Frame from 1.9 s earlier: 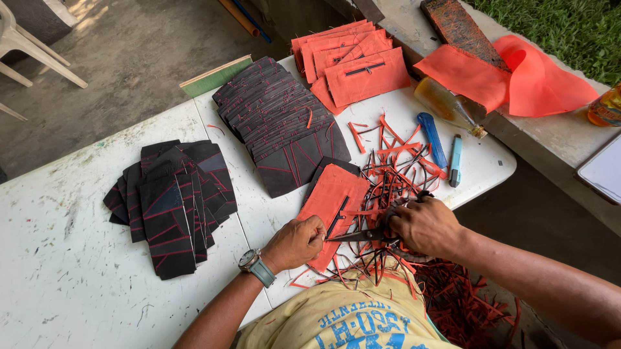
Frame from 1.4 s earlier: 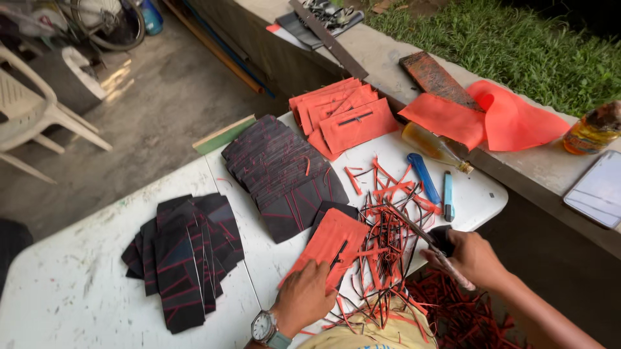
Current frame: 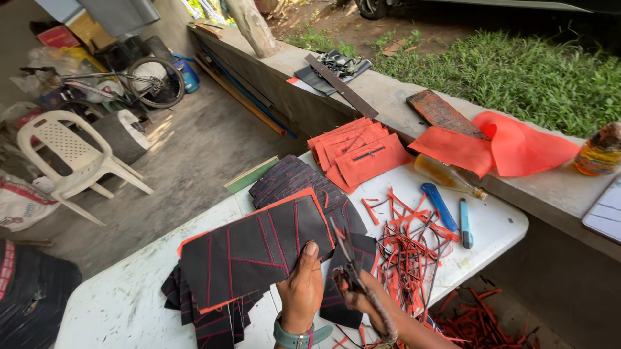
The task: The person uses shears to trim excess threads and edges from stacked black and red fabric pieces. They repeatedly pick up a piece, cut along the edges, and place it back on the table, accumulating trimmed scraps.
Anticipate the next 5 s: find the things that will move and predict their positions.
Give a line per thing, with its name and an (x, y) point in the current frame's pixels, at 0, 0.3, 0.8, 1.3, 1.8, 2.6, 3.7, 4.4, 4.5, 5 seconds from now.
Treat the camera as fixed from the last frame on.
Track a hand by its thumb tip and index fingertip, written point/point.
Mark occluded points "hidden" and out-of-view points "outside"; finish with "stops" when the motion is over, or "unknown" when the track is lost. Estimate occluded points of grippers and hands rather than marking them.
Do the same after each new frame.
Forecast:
large metal shears: (353, 271) (337, 273) (328, 268) (330, 271) (328, 269) (334, 273) (346, 263) (340, 279) stops
black stitched panel with red zippered lining: (254, 250) (250, 248) (244, 250) (245, 249) (246, 249) (255, 254) (272, 254) (257, 220) stops
left hand: (309, 246)/(304, 226) (299, 241)/(294, 224) (298, 239)/(279, 218) (299, 240)/(277, 218) (289, 244)/(275, 228) (296, 252)/(289, 236) (306, 262)/(299, 241) (278, 247)/(278, 225) (280, 247)/(280, 231) (283, 250)/(279, 234)
right hand: (348, 297)/(344, 288) (331, 293)/(330, 280) (323, 289)/(325, 277) (327, 288)/(331, 287) (316, 287)/(324, 287) (324, 283)/(329, 284) (330, 270)/(336, 280) (335, 305)/(332, 291) (334, 302)/(333, 290) (337, 299)/(336, 283)

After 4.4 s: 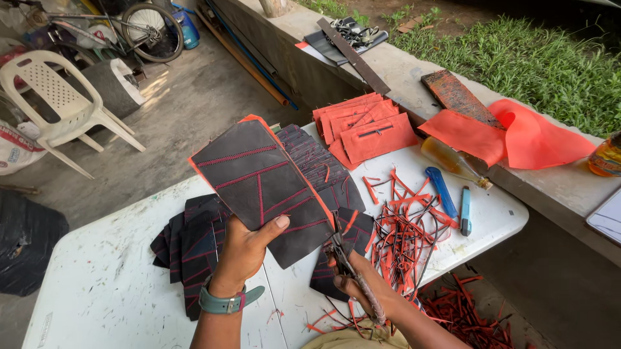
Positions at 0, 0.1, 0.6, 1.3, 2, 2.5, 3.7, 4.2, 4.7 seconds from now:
large metal shears: (342, 255) (341, 255) (343, 254) (342, 259) (346, 266) (350, 266) stops
black stitched panel with red zippered lining: (263, 188) (263, 188) (262, 191) (265, 189) (277, 206) (282, 210) (303, 241) (309, 256) (318, 264)
left hand: (284, 219)/(284, 196) (285, 219)/(286, 202) (289, 222)/(285, 205) (287, 222)/(285, 203) (293, 225)/(291, 205) (295, 230)/(294, 212) (315, 256)/(318, 238) (304, 235)/(302, 215) (312, 244)/(314, 228)
right hand: (336, 280)/(332, 266) (334, 277)/(334, 265) (336, 275)/(336, 259) (340, 278)/(347, 278) (344, 281)/(344, 278) (340, 275)/(344, 275) (338, 273)/(327, 264) (340, 267)/(331, 264) (337, 277)/(335, 261)

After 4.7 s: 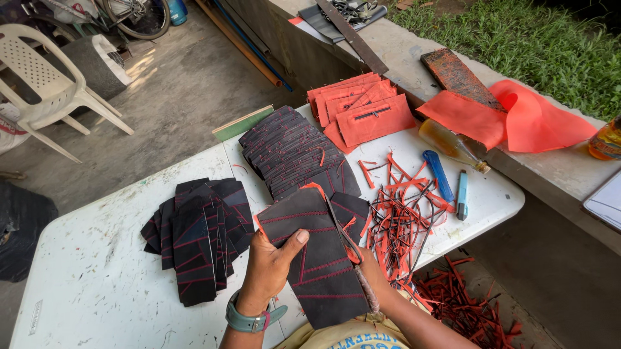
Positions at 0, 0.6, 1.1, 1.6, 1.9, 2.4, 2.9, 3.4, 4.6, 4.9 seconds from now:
large metal shears: (347, 250) (348, 244) (369, 210) (371, 220) (334, 241) (334, 239) (335, 240) (341, 240) (340, 260) (334, 264)
black stitched panel with red zippered lining: (313, 254) (318, 274) (303, 278) (245, 224) (247, 220) (249, 225) (250, 221) (264, 232) (237, 198) (248, 199)
left hand: (308, 234)/(310, 217) (314, 246)/(318, 228) (307, 257)/(317, 214) (299, 220)/(289, 201) (304, 212)/(294, 194) (306, 212)/(300, 195) (305, 214)/(297, 197) (316, 226)/(312, 213) (262, 242)/(265, 211) (274, 245)/(281, 219)
right hand: (332, 266)/(330, 249) (337, 260)/(328, 253) (351, 247)/(342, 231) (354, 242)/(349, 238) (329, 263)/(325, 248) (325, 258)/(327, 252) (328, 257)/(331, 259) (330, 251)/(329, 249) (335, 284)/(329, 274) (328, 286)/(326, 274)

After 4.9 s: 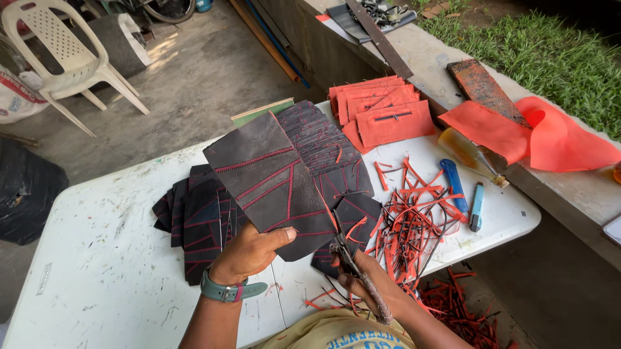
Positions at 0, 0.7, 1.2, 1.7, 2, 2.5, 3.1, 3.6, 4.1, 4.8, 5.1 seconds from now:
large metal shears: (346, 257) (349, 257) (349, 255) (352, 249) (352, 250) (351, 253) (354, 250) (356, 233) (366, 219) (403, 216) (423, 215)
black stitched panel with red zippered lining: (269, 184) (265, 186) (276, 187) (290, 202) (292, 204) (296, 206) (311, 220) (318, 240) (321, 245) (200, 242) (200, 242)
left hand: (291, 232)/(299, 208) (292, 237)/(296, 218) (290, 223)/(290, 195) (304, 221)/(306, 208) (304, 222)/(306, 207) (305, 224)/(302, 201) (318, 237)/(313, 208) (321, 239)/(311, 206) (322, 242)/(315, 211) (163, 245)/(143, 227) (206, 282)/(208, 278)
right hand: (339, 278)/(337, 266) (346, 279)/(346, 274) (347, 278)/(351, 277) (343, 268)/(332, 233) (347, 269)/(334, 255) (342, 269)/(339, 265) (337, 261)/(335, 257) (342, 245)/(332, 222) (352, 236)/(356, 245) (391, 222)/(391, 236) (410, 220)/(412, 233)

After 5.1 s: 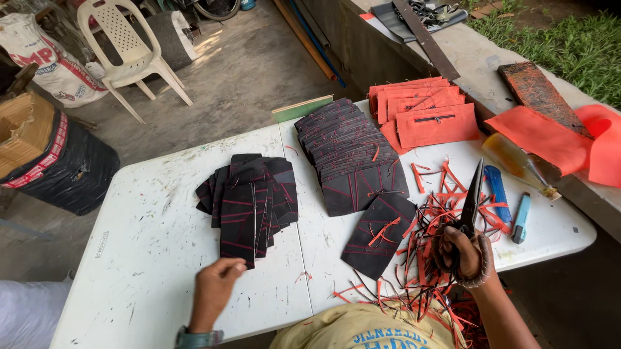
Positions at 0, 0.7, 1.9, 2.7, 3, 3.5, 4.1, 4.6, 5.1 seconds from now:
large metal shears: (465, 225) (471, 233) (518, 233) (516, 231) (515, 231) (504, 231) (489, 267) (482, 330) (469, 300)
small black stitched panel with plain red back: (378, 235) (378, 235) (385, 231) (406, 251) (385, 213) (376, 189) (374, 264) stops
bunch of red zippered fabric panels: (431, 122) (431, 122) (431, 122) (431, 122) (431, 122) (431, 122) (431, 122) (395, 175) (394, 174)
left hand: (240, 265)/(241, 261) (243, 178)/(235, 183) (369, 239)/(348, 216) (377, 268)/(376, 268) (355, 227)/(350, 208) (335, 188)/(333, 173) (383, 186)/(368, 134) (374, 194)/(348, 144) (371, 192)/(364, 173)
right hand: (450, 228)/(450, 243) (455, 235)/(456, 254) (498, 235)/(500, 250) (496, 232)/(496, 247) (494, 231)/(496, 248) (487, 231)/(489, 249) (471, 265)/(474, 283) (462, 335)/(464, 332) (450, 308)/(451, 327)

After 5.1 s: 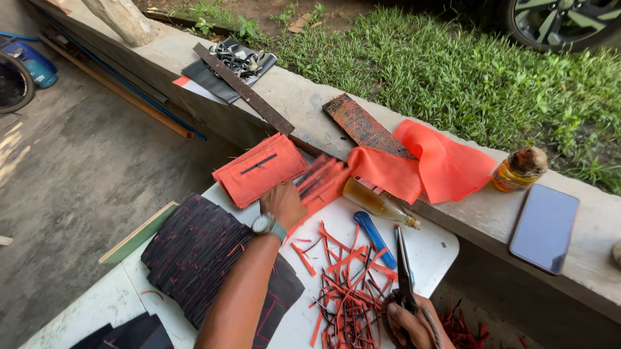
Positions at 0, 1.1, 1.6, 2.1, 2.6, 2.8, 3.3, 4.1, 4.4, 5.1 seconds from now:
large metal shears: (406, 289) (442, 244) (437, 230) (430, 261) (411, 263) (426, 263) (406, 264) (413, 267) (393, 269) (417, 267)
bunch of red zippered fabric panels: (312, 189) (341, 267) (330, 248) (327, 235) stops
left hand: (300, 208)/(289, 191) (342, 290)/(347, 277) (324, 272)/(322, 252) (348, 263)/(343, 265) (340, 264)/(339, 261) (354, 273)/(351, 272) (337, 262)/(335, 262) (340, 263)/(337, 264) (339, 263)/(336, 264) (335, 274)/(332, 275)
right hand: (391, 302)/(397, 319) (426, 248)/(431, 265) (426, 243)/(437, 249) (439, 267)/(447, 263) (420, 267)/(428, 253) (436, 266)/(450, 260) (420, 270)/(427, 254) (421, 267)/(426, 253) (403, 260)/(405, 253) (426, 274)/(431, 256)

